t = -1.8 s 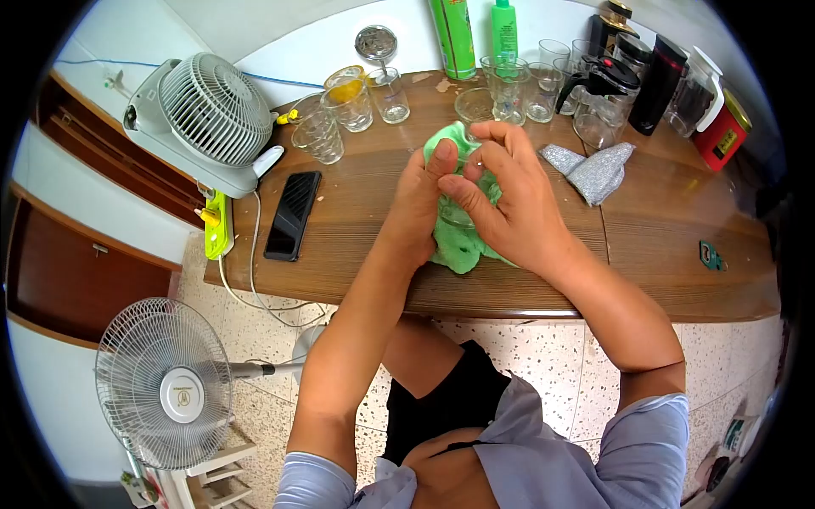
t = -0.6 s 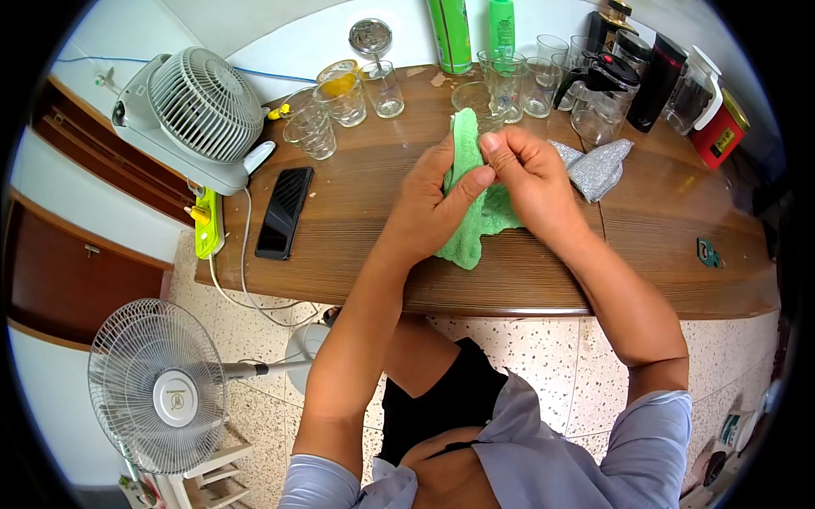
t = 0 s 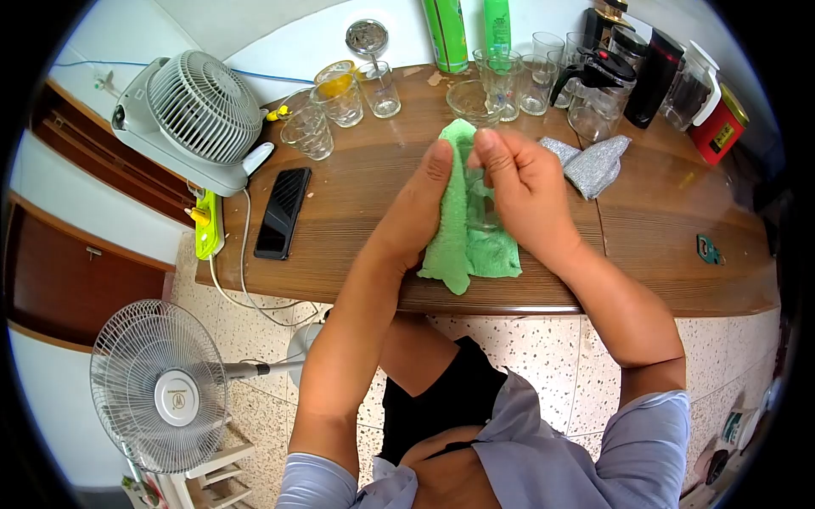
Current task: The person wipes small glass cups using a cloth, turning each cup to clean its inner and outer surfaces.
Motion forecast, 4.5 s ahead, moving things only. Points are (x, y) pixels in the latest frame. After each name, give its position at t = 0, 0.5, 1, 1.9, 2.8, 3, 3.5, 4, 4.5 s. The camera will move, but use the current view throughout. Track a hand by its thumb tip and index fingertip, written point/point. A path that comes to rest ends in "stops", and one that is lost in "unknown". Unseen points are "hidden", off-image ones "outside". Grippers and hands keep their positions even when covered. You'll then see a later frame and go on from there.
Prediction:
green cloth: (456, 219) (462, 217) (433, 235) (456, 223) (456, 228) (444, 235) (450, 233) (440, 237) (439, 242)
small clear glass cup: (481, 193) (472, 183) (443, 196) (469, 180) (471, 187) (451, 193) (447, 171) (456, 197) (451, 206)
left hand: (436, 136)/(477, 149) (431, 133)/(478, 150) (405, 129)/(472, 163) (433, 139)/(467, 142) (415, 136)/(471, 154) (403, 131)/(467, 156) (395, 128)/(475, 166) (385, 129)/(460, 159) (395, 131)/(473, 151)
right hand: (477, 141)/(477, 163) (471, 148)/(478, 175) (438, 203)/(464, 201) (454, 171)/(470, 175) (451, 181)/(467, 181) (446, 205)/(463, 197) (468, 161)/(470, 146) (436, 218)/(464, 195) (439, 224)/(454, 185)

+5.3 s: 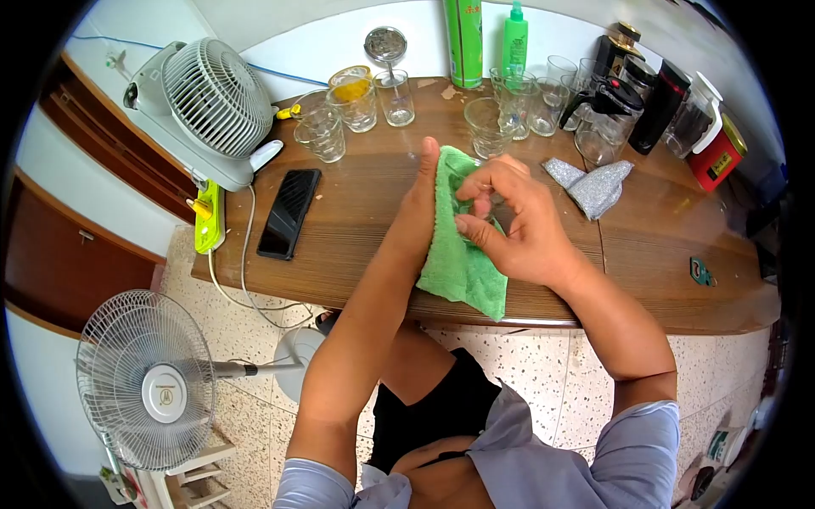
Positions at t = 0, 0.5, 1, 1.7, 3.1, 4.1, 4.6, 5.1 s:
green cloth: (456, 244) (464, 250) (470, 247) (471, 252) (465, 247) (463, 249) (465, 256) (456, 274)
small clear glass cup: (479, 210) (486, 207) (492, 196) (493, 179) (481, 204) (479, 207) (471, 191) (472, 202)
left hand: (418, 138)/(475, 190) (430, 139)/(494, 184) (439, 147)/(470, 140) (451, 151)/(497, 181) (440, 147)/(456, 124) (425, 143)/(466, 132) (429, 143)/(492, 173) (432, 155)/(456, 138)
right hand: (465, 221)/(471, 203) (472, 207)/(489, 195) (471, 198)/(488, 192) (482, 180)/(499, 178) (465, 206)/(478, 202) (462, 220)/(469, 212) (468, 208)/(473, 196) (455, 214)/(461, 204)

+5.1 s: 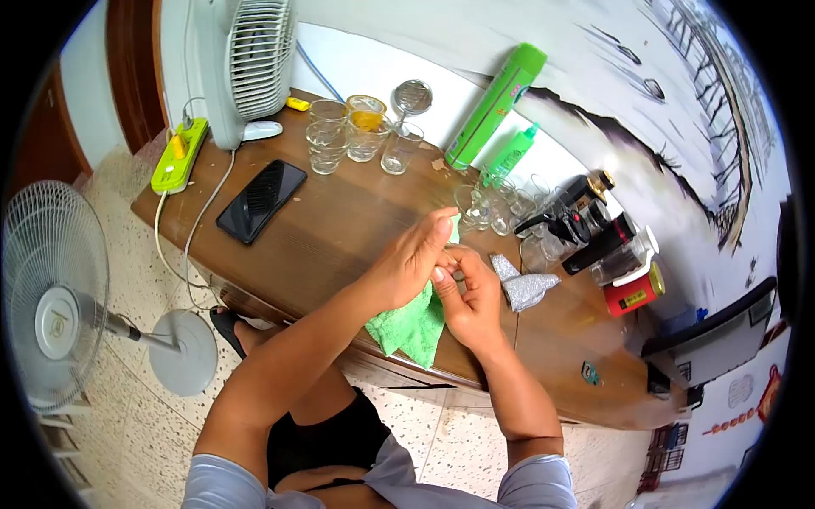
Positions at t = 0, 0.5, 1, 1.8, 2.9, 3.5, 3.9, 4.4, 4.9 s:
green cloth: (413, 318) (410, 314) (412, 309) (412, 317) (415, 309) (416, 308) (423, 302) (416, 315) (422, 309)
small clear glass cup: (448, 267) (443, 265) (450, 271) (449, 267) (449, 264) (452, 261) (461, 261) (453, 266) (465, 252)
left hand: (445, 221)/(450, 212) (437, 208)/(466, 256) (429, 204)/(460, 207) (458, 229)/(460, 230) (436, 208)/(448, 205) (449, 229)/(457, 209) (442, 221)/(460, 234) (453, 227)/(462, 213) (450, 227)/(457, 228)
right hand: (432, 271)/(438, 265) (453, 272)/(459, 257) (432, 274)/(441, 264) (438, 273)/(441, 251) (437, 273)/(445, 265) (442, 267)/(440, 262) (476, 251)/(473, 239) (441, 272)/(441, 263) (478, 248)/(478, 235)

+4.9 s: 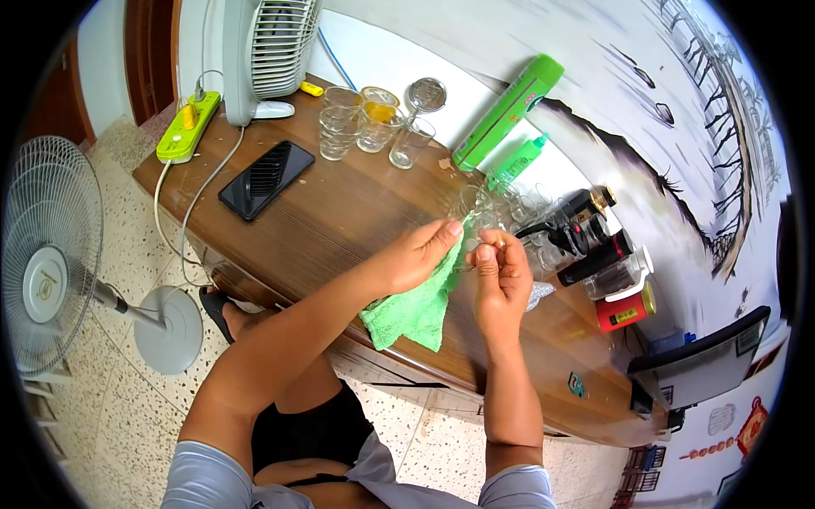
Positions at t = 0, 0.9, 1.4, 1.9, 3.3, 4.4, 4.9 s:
small clear glass cup: (469, 249) (461, 257) (447, 275) (453, 263) (445, 276) (453, 263) (465, 256)
left hand: (457, 223)/(461, 226) (460, 227)/(458, 218) (443, 204)/(459, 253) (458, 221)/(458, 225) (444, 197)/(472, 239) (434, 198)/(462, 237) (457, 220)/(463, 222)
right hand: (482, 247)/(482, 234) (462, 252)/(464, 242) (449, 272)/(451, 256) (447, 259)/(453, 248) (444, 276)/(451, 257) (441, 274)/(453, 251) (460, 253)/(471, 245)

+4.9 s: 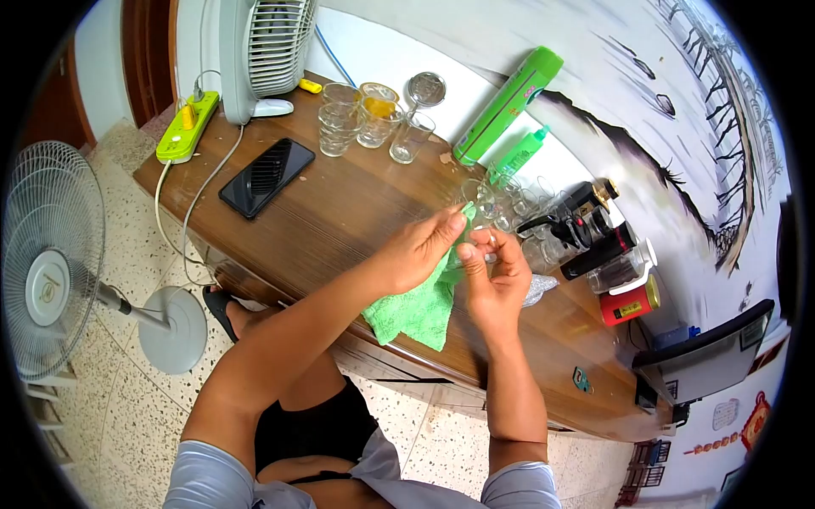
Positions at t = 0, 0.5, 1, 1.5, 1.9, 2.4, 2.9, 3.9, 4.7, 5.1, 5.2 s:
green cloth: (418, 303) (409, 293) (417, 301) (413, 298) (410, 308) (418, 296) (415, 288) (425, 284) (430, 291) (418, 290) (423, 291)
small clear glass cup: (466, 249) (444, 256) (459, 250) (454, 261) (451, 262) (466, 250) (451, 267) (460, 263) (463, 265) (465, 259) (476, 250)
left hand: (457, 214)/(464, 216) (434, 197)/(455, 217) (455, 215)/(463, 202) (452, 205)/(467, 228) (454, 219)/(463, 207) (458, 225)/(467, 211) (444, 197)/(462, 239) (450, 207)/(462, 230) (455, 213)/(470, 214) (440, 199)/(463, 240) (448, 202)/(468, 240)
right hand: (462, 247)/(472, 238) (428, 272)/(431, 251) (453, 249)/(465, 228) (448, 256)/(460, 234) (435, 260)/(448, 237) (462, 249)/(475, 226) (436, 278)/(441, 243) (446, 272)/(455, 265) (451, 264)/(460, 254) (461, 263)/(471, 251) (469, 257)/(479, 245)

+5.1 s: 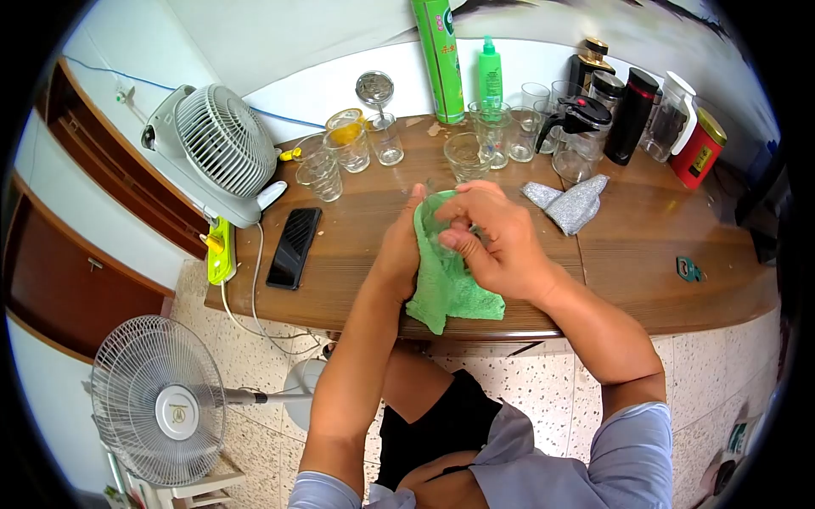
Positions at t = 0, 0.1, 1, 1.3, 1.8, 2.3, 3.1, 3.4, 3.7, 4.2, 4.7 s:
green cloth: (443, 275) (445, 275) (449, 275) (440, 271) (440, 277) (435, 277) (446, 263) (432, 255) (440, 256) (444, 266) (451, 260)
small clear glass cup: (448, 229) (455, 214) (455, 206) (448, 237) (451, 238) (447, 245) (455, 211) (449, 233) (451, 235) (451, 231) (462, 209)
left hand: (411, 184)/(462, 203) (416, 184)/(464, 202) (415, 180)/(470, 205) (403, 181)/(453, 196) (404, 187)/(458, 208) (407, 185)/(454, 196) (413, 189)/(451, 190) (404, 179)/(444, 169) (403, 180)/(449, 183) (414, 190)/(452, 187) (421, 186)/(465, 189)
right hand: (450, 234)/(448, 220) (453, 224)/(453, 208) (457, 216)/(459, 198) (442, 250)/(441, 234) (449, 241)/(445, 221) (443, 265)/(433, 237) (444, 221)/(467, 220) (444, 244)/(449, 232) (448, 236)/(447, 222) (441, 232)/(462, 228) (462, 207)/(469, 204)

